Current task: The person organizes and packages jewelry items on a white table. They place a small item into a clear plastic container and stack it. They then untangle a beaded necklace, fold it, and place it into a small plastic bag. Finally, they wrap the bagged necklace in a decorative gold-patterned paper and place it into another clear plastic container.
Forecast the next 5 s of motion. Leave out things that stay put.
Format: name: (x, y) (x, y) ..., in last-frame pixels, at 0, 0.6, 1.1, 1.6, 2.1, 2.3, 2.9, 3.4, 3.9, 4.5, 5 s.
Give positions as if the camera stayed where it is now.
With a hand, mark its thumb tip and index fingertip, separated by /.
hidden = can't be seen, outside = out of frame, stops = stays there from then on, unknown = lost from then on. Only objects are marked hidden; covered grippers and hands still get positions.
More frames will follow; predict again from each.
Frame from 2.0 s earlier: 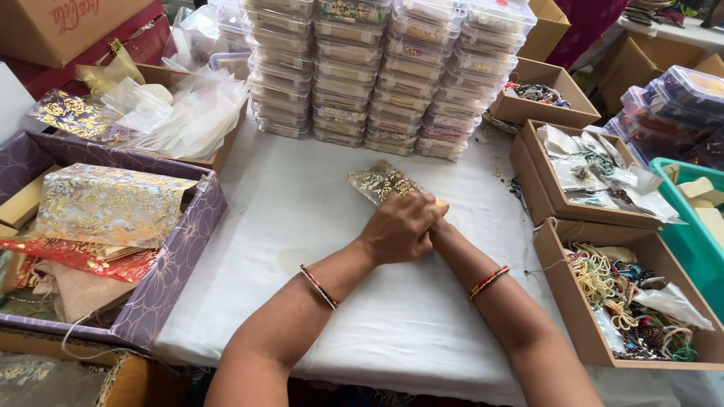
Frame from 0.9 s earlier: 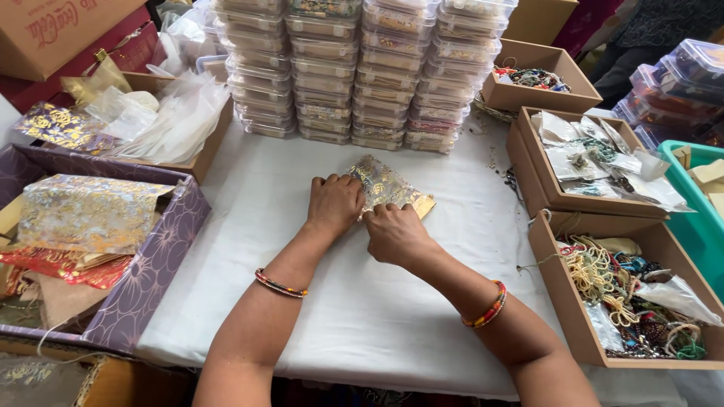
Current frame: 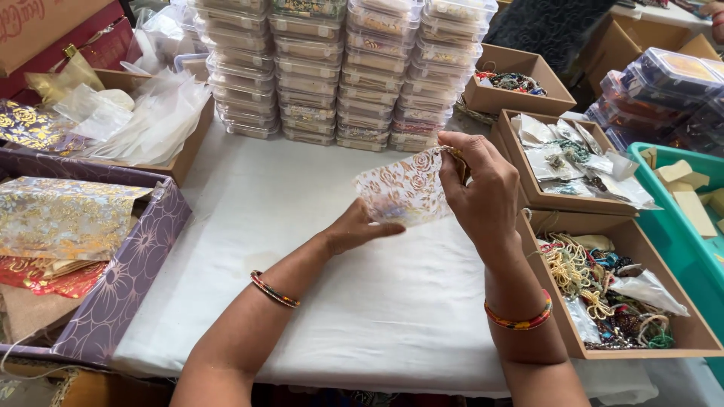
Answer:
gold-patterned sheer pouch: (405, 189) (356, 172) (368, 176) (380, 186) (376, 175) (376, 178) (385, 192) (385, 192) (384, 186) (381, 171) (379, 177)
left hand: (402, 235)/(404, 205) (354, 196)/(357, 184) (357, 198)/(360, 176) (367, 205)/(379, 184) (358, 185)/(360, 176) (356, 184)/(361, 181) (361, 193)/(368, 183) (349, 195)/(366, 188) (357, 196)/(364, 191) (363, 179)/(369, 166) (356, 166)/(367, 167)
right hand: (444, 152)/(447, 131) (426, 163)/(415, 145) (417, 166)/(388, 170) (427, 154)/(380, 178) (413, 176)/(418, 144) (411, 179)/(408, 156) (418, 177)/(420, 149) (419, 180)/(417, 177) (413, 172)/(412, 168) (384, 184)/(378, 171) (379, 191)/(374, 184)

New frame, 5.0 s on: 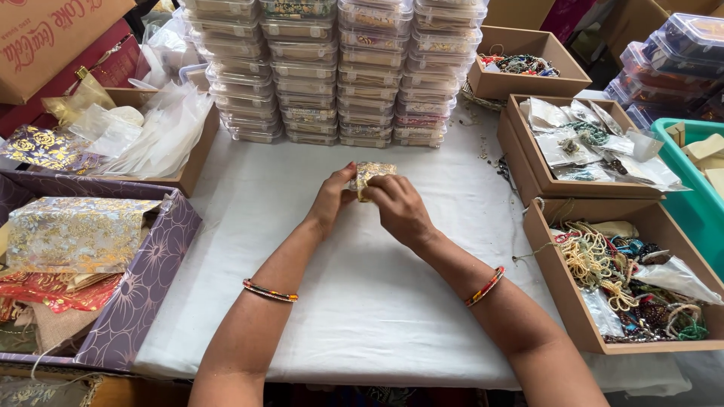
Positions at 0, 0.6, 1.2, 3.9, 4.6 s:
gold-patterned sheer pouch: (373, 179) (373, 181) (371, 184) (391, 177) (401, 180)
left hand: (350, 169)/(363, 168) (366, 191)/(364, 176) (356, 169)/(344, 157) outside outside
right hand: (374, 194)/(367, 188) (383, 178)/(385, 174) (387, 172)/(391, 170) (407, 170)/(404, 164) (418, 170)/(415, 169)

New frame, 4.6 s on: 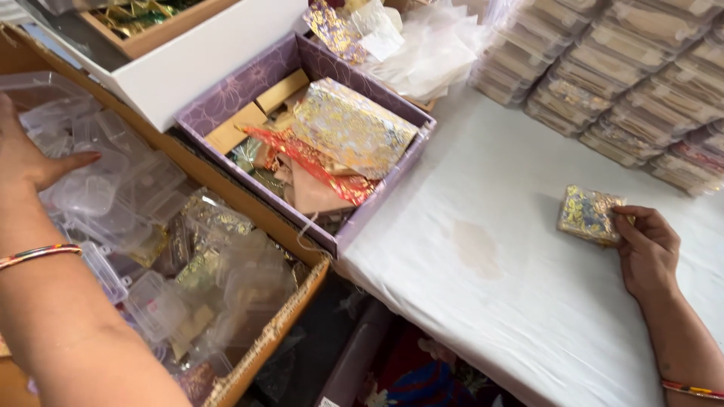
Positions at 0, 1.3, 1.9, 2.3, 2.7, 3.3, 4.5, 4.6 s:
gold-patterned sheer pouch: (590, 215) (590, 215) (576, 206) (574, 206) (580, 203) (662, 191) (593, 211) (594, 211)
clear plastic container: hidden hidden (58, 144) (247, 117) (490, 92) (592, 211) (595, 208) (593, 205)
left hand: (95, 161)/outside (133, 213)/(86, 197) (59, 170)/(40, 170) (216, 143)/(193, 132) (447, 136)/(461, 127) (564, 230)/(567, 209) (571, 231)/(589, 191) (568, 229)/(589, 191)
right hand: (621, 217)/(620, 213) (619, 215)/(617, 206) (604, 207)/(601, 200) (600, 205)/(596, 198) (608, 202)/(604, 195) (681, 205)/(692, 202) (630, 214)/(634, 197) (631, 212)/(630, 196)

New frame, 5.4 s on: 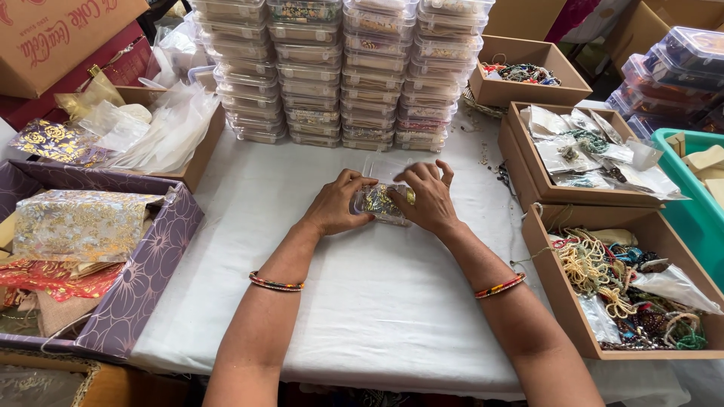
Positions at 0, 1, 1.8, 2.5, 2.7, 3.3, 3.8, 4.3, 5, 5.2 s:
clear plastic container: (382, 197) (379, 199) (381, 199) (382, 200) (382, 200) (382, 191) (381, 195) (377, 192) outside outside
left hand: (370, 220)/(375, 183) (369, 222)/(367, 193) (378, 226)/(360, 161) (373, 231)/(367, 188) (373, 231)/(366, 187) (376, 203)/(372, 179) (375, 198)/(377, 167) (374, 195)/(361, 146) (374, 193)/(366, 185) (372, 194)/(366, 188)
right hand: (391, 194)/(397, 186) (391, 192)/(395, 193) (420, 165)/(409, 176) (403, 225)/(397, 202) (402, 225)/(397, 201) (392, 200)/(394, 168) (393, 195)/(391, 167) (390, 192)/(388, 172) outside outside

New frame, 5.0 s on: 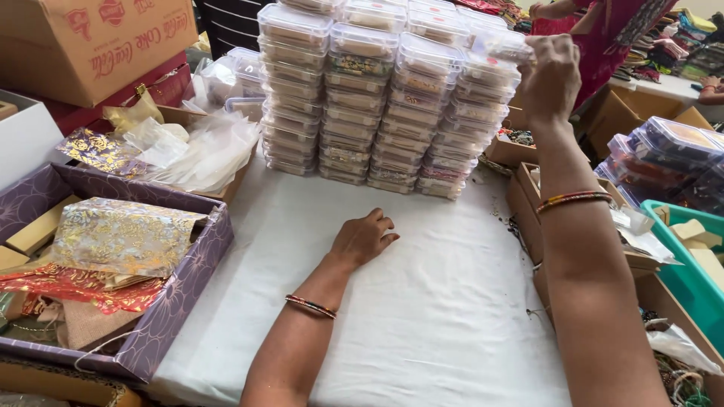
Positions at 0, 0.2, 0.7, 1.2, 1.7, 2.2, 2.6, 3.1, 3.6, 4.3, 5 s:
olive green bead necklace: hidden hidden hidden hidden hidden hidden hidden (693, 365) (580, 240) (385, 230) (388, 238)
peach bead strand: hidden hidden hidden hidden hidden hidden hidden hidden (645, 270) (444, 284) (664, 325)
dark maroon bead necklace: hidden hidden hidden hidden hidden hidden hidden (694, 340) (612, 198) (369, 278) (374, 285)
emerald green bead strand: (690, 401) (690, 401) (690, 401) (690, 401) (690, 401) (690, 401) (690, 401) (705, 368) (592, 235) (392, 250) (400, 253)
thin grey bead strand: hidden hidden hidden hidden hidden hidden hidden hidden (596, 223) (401, 243) (408, 244)
left hand: (397, 236)/(388, 227) (394, 237)/(388, 230) (393, 239)/(389, 233) (379, 244)/(374, 238) (376, 242)/(372, 236) (377, 244)/(373, 238) (378, 244)/(373, 239) (378, 244)/(372, 240) (378, 245)/(374, 241) (388, 250)/(387, 234) (397, 265)/(392, 222)
right hand: (525, 63)/(531, 41) (511, 65)/(512, 40) (601, 132)/(595, 102) (636, 308)/(636, 283) (586, 322)/(584, 300) (644, 359)/(642, 346) (666, 384)/(659, 360) (716, 338)/(712, 323) (628, 186)/(628, 177) (494, 299)/(480, 274) (636, 277)/(656, 252)

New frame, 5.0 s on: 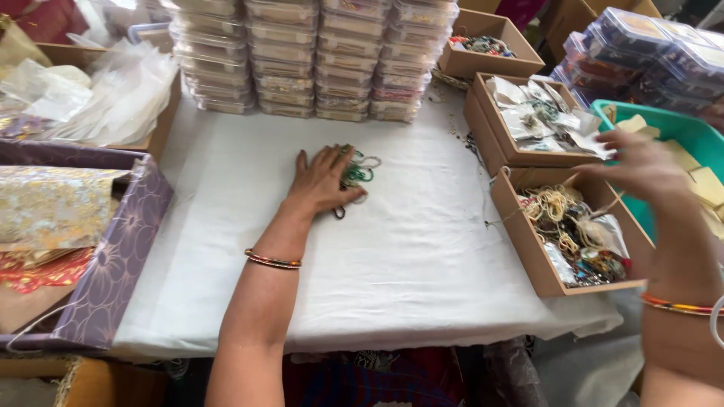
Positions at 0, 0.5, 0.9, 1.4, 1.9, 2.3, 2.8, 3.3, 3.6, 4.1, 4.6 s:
olive green bead necklace: (348, 164) (352, 171) (352, 164) (354, 160) (338, 159) (341, 159) (340, 159) (348, 154) (350, 152) (353, 150) (374, 152)
dark maroon bead necklace: (339, 211) (334, 190) (326, 184) (326, 184) (334, 179) (447, 147) (463, 147) stops
emerald green bead strand: (358, 173) (362, 166) (443, 145) (461, 146) (487, 148) stops
thin grey bead strand: (368, 165) (363, 191) (399, 153) (406, 143) (428, 142) (429, 138) (462, 124) stops
left hand: (361, 190)/(350, 147) (334, 161)/(318, 139) (318, 158)/(310, 141) (319, 158)/(312, 155) (292, 141)/(293, 136) (297, 152)/(295, 142) (303, 158)/(297, 140) (301, 149)/(304, 145) (314, 144)/(303, 133) (314, 147)/(316, 133) (338, 169)/(355, 168)
right hand: (583, 166)/(602, 140) (363, 172)/(357, 154) (445, 144)/(434, 132) (438, 150)/(429, 135) (356, 197)/(352, 191) (453, 145)/(449, 133) (396, 150)/(402, 128) (382, 144)/(395, 149) (385, 145)/(392, 136) (388, 147)/(395, 150) (396, 142)/(408, 149)

